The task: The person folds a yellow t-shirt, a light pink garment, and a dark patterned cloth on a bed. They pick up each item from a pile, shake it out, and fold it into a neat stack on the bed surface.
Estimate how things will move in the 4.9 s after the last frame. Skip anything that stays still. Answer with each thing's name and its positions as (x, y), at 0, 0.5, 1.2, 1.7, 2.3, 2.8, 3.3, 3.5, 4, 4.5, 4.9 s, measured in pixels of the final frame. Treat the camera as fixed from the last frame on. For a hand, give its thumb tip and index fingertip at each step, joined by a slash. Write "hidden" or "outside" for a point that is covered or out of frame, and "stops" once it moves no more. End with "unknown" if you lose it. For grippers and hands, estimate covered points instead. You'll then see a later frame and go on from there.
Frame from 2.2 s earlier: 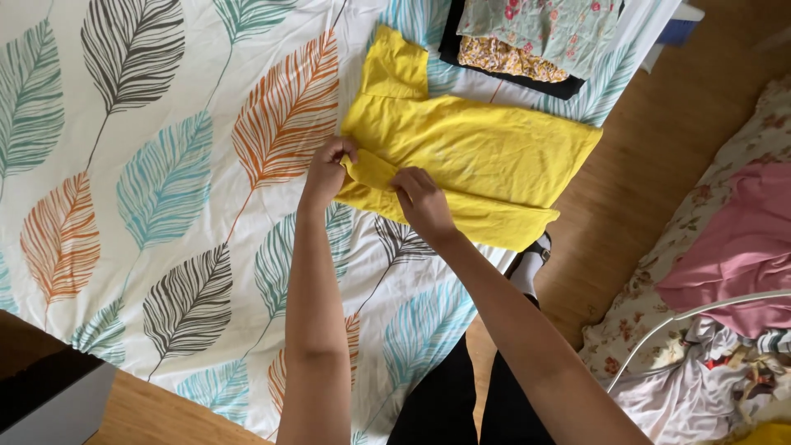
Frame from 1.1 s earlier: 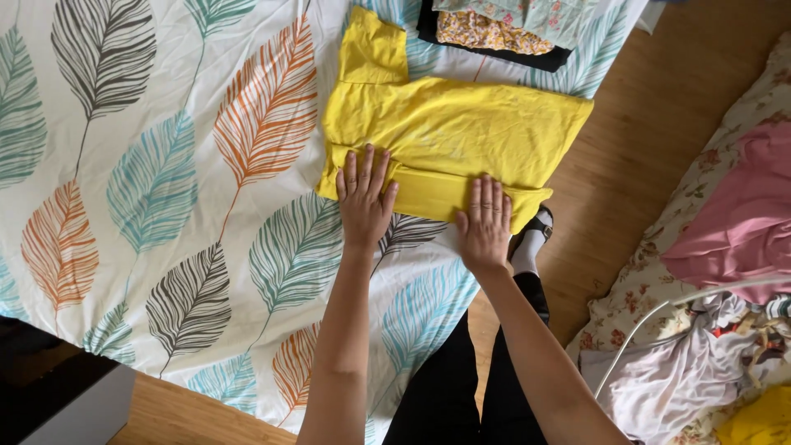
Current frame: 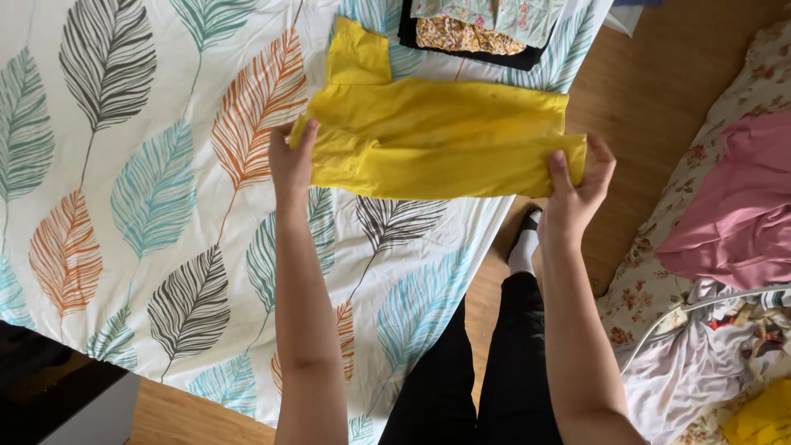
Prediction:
yellow t-shirt: (435, 136) (409, 148) (405, 154) (410, 158) (411, 161) (411, 161) (411, 161) (411, 161) (418, 165) (413, 176) (411, 173)
left hand: (316, 117)/(301, 127) (321, 154)/(291, 127) (348, 159)/(329, 135) (325, 79)/(297, 81) (342, 100)/(339, 82) (372, 126)/(358, 95) (365, 119)/(338, 82) (341, 67)/(307, 56) (333, 46)/(329, 38) (306, 127)/(308, 116) (304, 161)/(307, 159)
right hand: (563, 147)/(593, 136) (486, 208)/(515, 191) (462, 202)/(489, 170) (523, 118)/(551, 108) (446, 140)/(448, 129) (469, 158)/(483, 122) (508, 167)/(540, 133) (438, 139)/(445, 115) (530, 148)/(542, 132) (540, 202)/(526, 202) (497, 198)/(474, 184)

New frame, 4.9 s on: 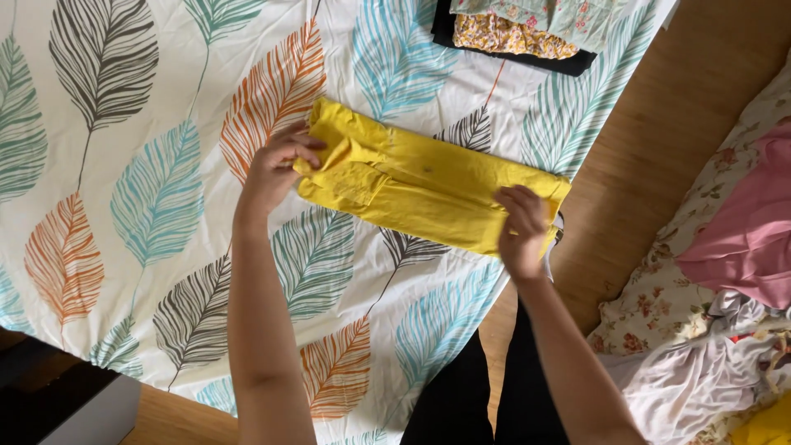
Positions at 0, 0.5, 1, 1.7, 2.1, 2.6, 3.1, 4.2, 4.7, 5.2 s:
yellow t-shirt: (430, 183) (431, 182) (436, 186) (438, 187) (430, 182) (431, 183) (431, 183) (429, 184) (468, 198) (427, 189)
left hand: (317, 163)/(321, 161) (321, 160)/(321, 157) (331, 137)/(328, 132) (319, 111)/(311, 104) (304, 101)/(301, 109) (369, 136)/(357, 103) (372, 137)/(354, 105) (523, 247)/(535, 215) (565, 268)/(579, 243) (449, 234)/(463, 235)
right hand: (514, 210)/(492, 195) (366, 175)/(357, 166) (368, 163)/(379, 168) (393, 136)/(396, 126) (408, 137)/(415, 139) (397, 155)/(405, 120) (516, 207)/(549, 182) (546, 191)/(554, 185) (601, 203)/(607, 204) (479, 149)/(480, 149)

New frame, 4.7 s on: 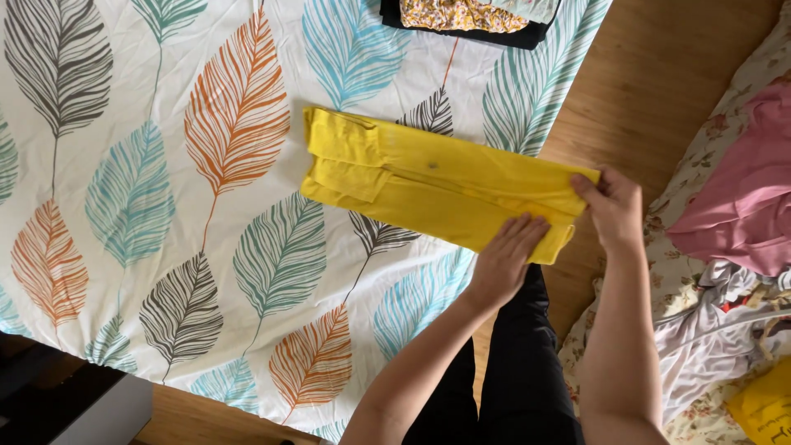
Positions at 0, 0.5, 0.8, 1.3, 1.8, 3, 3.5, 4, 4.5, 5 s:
yellow t-shirt: (441, 183) (397, 175) (386, 171) (389, 158) (391, 169) (438, 189) (431, 190) (418, 194) (409, 174) (407, 174)
left hand: (537, 248)/(549, 222) (420, 219)/(436, 219) (344, 178)/(313, 176) (374, 154)/(364, 122) (377, 146)/(340, 121) (406, 207)/(376, 193) (397, 189)/(372, 184) (388, 141)/(385, 141) (451, 191)/(420, 175) (469, 224)/(447, 190)
right hand: (575, 180)/(582, 182) (443, 131)/(447, 132) (366, 129)/(364, 118) (384, 155)/(394, 120) (433, 186)/(468, 158) (459, 225)/(490, 213) (493, 177)/(498, 167) (461, 165)/(466, 156) (457, 136)/(473, 112) (457, 136)/(467, 121)

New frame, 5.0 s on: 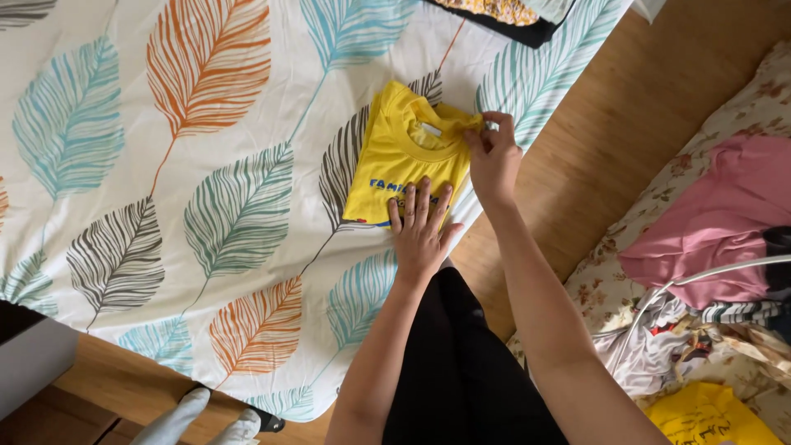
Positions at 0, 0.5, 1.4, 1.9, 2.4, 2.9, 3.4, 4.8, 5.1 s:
yellow t-shirt: (410, 161) (413, 142) (427, 166) (442, 80) (447, 73) (430, 82) (430, 82) hidden hidden
left hand: (465, 224)/(450, 185) (404, 129)/(388, 93) (406, 152)/(394, 135) (398, 73)/(374, 51) (387, 94)/(364, 55) (478, 112)/(459, 64) (430, 184)/(421, 144) outside outside
right hand: (470, 131)/(484, 117) (412, 152)/(426, 116) (447, 171)/(462, 157) (450, 123)/(464, 107) (450, 78)/(471, 76) (495, 165)/(496, 157) (541, 269)/(538, 264) outside outside

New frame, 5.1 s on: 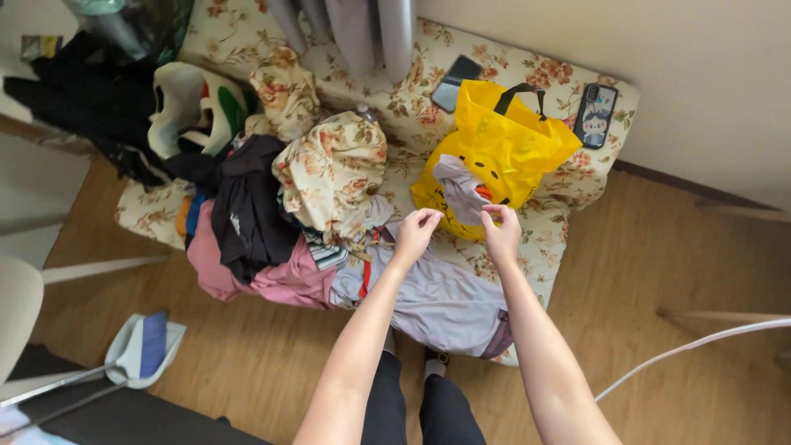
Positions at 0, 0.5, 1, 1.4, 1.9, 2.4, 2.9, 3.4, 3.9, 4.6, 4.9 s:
light pink garment with orange trim: (461, 188) (456, 171) (462, 240) (437, 411) outside outside outside outside outside outside outside
left hand: (441, 217)/(442, 217) (445, 193)/(448, 184) (488, 273)/(460, 204) (436, 334)/(441, 348) (346, 403)/(372, 356) (327, 432)/(356, 396) outside outside (260, 434)/(317, 404) outside outside
right hand: (481, 214)/(484, 208) (471, 195)/(472, 181) (485, 218)/(478, 199) (505, 320)/(497, 309) (455, 421)/(436, 427) outside/(391, 437) (483, 425)/(472, 402) (447, 419)/(424, 428) (475, 404)/(476, 399) (493, 410)/(490, 394) (495, 442)/(491, 438)

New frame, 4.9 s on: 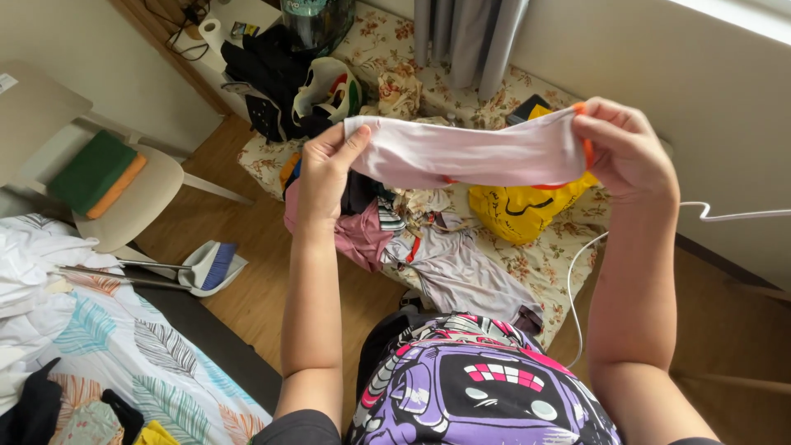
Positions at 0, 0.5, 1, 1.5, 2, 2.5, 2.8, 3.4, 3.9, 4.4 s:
light pink garment with orange trim: (467, 152) (482, 187) (503, 178) (466, 160) (341, 244) (295, 292) (269, 377) (258, 376) (221, 366) (238, 372)
left hand: (368, 133)/(372, 122) (402, 166)/(406, 165) (382, 161)/(395, 158) (412, 197)/(398, 178) (273, 263)/(262, 248) (261, 334)/(219, 325) (247, 364)/(205, 355) (217, 412)/(177, 403) (194, 438)/(163, 438) outside
right hand: (578, 122)/(577, 118) (576, 121)/(566, 150) (516, 140)/(514, 134) (492, 109)/(492, 107) (370, 178)/(369, 193) (310, 202)/(288, 191) (309, 278)/(307, 267) (242, 315)/(236, 323) (218, 303)/(185, 296) (213, 303)/(200, 299)

